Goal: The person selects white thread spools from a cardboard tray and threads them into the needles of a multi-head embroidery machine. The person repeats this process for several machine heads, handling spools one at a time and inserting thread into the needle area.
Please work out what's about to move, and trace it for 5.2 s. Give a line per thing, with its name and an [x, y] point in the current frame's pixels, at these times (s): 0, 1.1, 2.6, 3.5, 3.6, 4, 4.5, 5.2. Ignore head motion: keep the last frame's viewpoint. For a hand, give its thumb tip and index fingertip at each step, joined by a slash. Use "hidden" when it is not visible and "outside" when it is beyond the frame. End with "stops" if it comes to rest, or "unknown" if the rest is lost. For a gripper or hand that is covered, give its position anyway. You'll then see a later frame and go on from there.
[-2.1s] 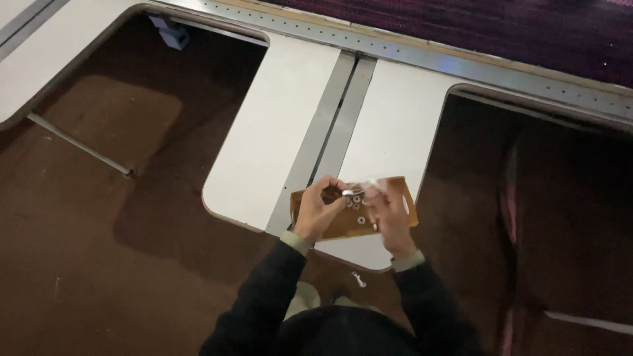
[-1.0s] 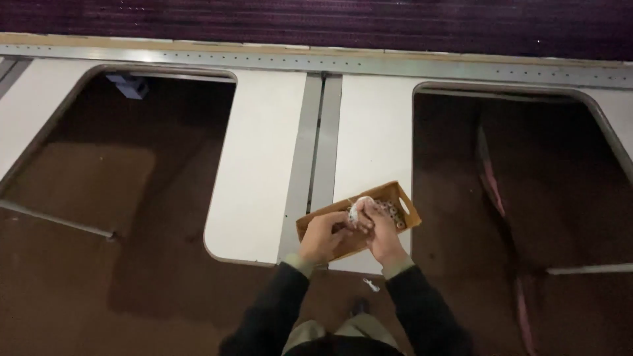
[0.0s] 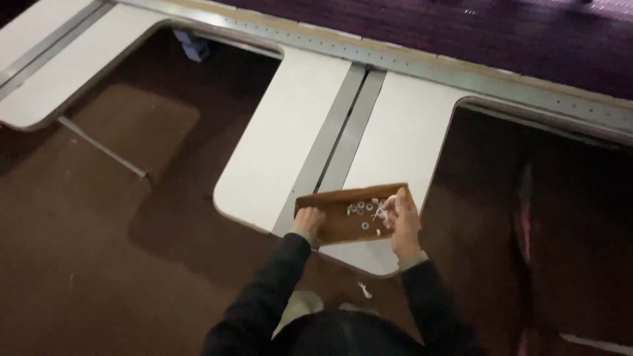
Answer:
white thread bundle: [386, 210] [504, 193] [362, 212] [352, 212] [342, 218] [317, 268] [306, 259] [283, 249]
left hand: [319, 240]/[318, 223] [344, 202]/[339, 194] [341, 229]/[343, 230] [339, 219]/[334, 221] [324, 228]/[319, 229] [294, 291]/[285, 288] [271, 285]/[259, 259] [193, 252]/[183, 228]
right hand: [400, 187]/[385, 203] [497, 183]/[493, 186] [356, 207]/[358, 222] [388, 224]/[334, 209] [385, 232]/[339, 226] [291, 315]/[290, 292] [287, 288]/[291, 278] [193, 260]/[202, 241]

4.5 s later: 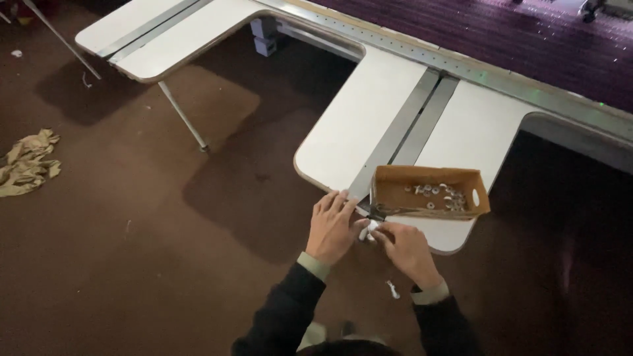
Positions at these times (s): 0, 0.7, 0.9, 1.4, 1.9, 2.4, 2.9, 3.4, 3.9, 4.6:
white thread bundle: [369, 229] [350, 217] [350, 217] hidden hidden hidden hidden hidden hidden hidden
left hand: [369, 221]/[357, 201] [299, 187]/[293, 167] [261, 163]/[252, 137] [158, 102]/[131, 73] [78, 65]/[56, 50] outside outside outside outside outside
right hand: [373, 233]/[375, 228] [313, 184]/[320, 172] [283, 150]/[295, 113] [173, 82]/[185, 59] [85, 42]/[89, 25] outside outside outside outside outside

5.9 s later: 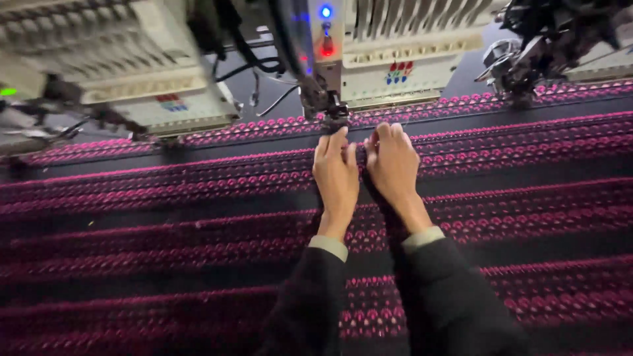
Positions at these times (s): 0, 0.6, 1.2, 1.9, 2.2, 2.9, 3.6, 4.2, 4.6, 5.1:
thin embroidery needle thread: hidden hidden [347, 112] [359, 149] [354, 136] [360, 153] hidden hidden hidden [355, 121]
left hand: [352, 146]/[346, 131] [348, 113]/[346, 117] [348, 124]/[350, 129] [354, 121]/[361, 116] [351, 139]/[359, 141] [347, 124]/[360, 117] [339, 145]/[354, 158] [332, 127]/[347, 136] [321, 138]/[337, 146] [337, 128]/[347, 123]
right hand: [367, 143]/[377, 141] [368, 129]/[378, 135] [351, 116]/[352, 110] [370, 164]/[357, 166] [365, 140]/[350, 124] [359, 166]/[361, 164] [390, 162]/[388, 159] unknown

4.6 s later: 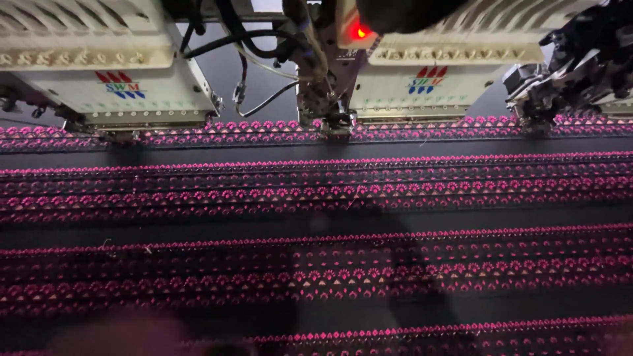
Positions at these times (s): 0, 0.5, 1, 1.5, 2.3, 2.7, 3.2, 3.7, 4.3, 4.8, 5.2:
left hand: [323, 147]/[341, 158] [337, 136]/[350, 131] [326, 140]/[331, 147] [341, 138]/[351, 127] [347, 139]/[356, 125] [346, 139]/[356, 125] [348, 138]/[358, 124] [347, 137]/[356, 124] [347, 137]/[357, 123] [340, 141]/[351, 128] [337, 145]/[351, 131]
right hand: [590, 325]/[498, 250] [362, 138]/[367, 133] [359, 140]/[365, 133] [361, 134]/[366, 127] [359, 135]/[365, 128] [360, 134]/[365, 128] [358, 134]/[364, 129] stops

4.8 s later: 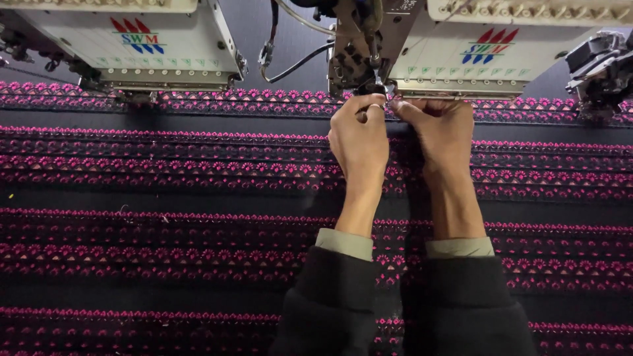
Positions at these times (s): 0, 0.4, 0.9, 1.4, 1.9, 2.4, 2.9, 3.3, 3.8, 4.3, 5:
left hand: [373, 113]/[387, 100] [369, 117]/[386, 103] [369, 115]/[385, 100] [386, 109]/[393, 95] [381, 108]/[393, 96] stops

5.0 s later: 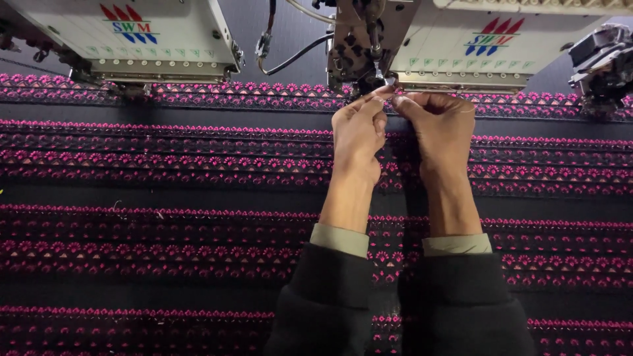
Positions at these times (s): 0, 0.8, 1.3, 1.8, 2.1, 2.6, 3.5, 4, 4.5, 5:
thin embroidery needle thread: [393, 98] [386, 87] [381, 99] [374, 108] [382, 102] hidden hidden hidden hidden hidden
left hand: [379, 100]/[391, 89] [382, 98]/[384, 83] [365, 103]/[365, 97] [294, 116]/[292, 129] [270, 101]/[282, 86] [454, 179]/[477, 171] [387, 124]/[388, 118] [446, 314]/[442, 285] unknown
right hand: [392, 100]/[396, 99] [393, 94]/[397, 98] [388, 103]/[394, 104] [383, 113]/[392, 111] [387, 102]/[396, 108] [429, 109]/[413, 105] [424, 160]/[427, 139] [444, 321]/[460, 266] unknown

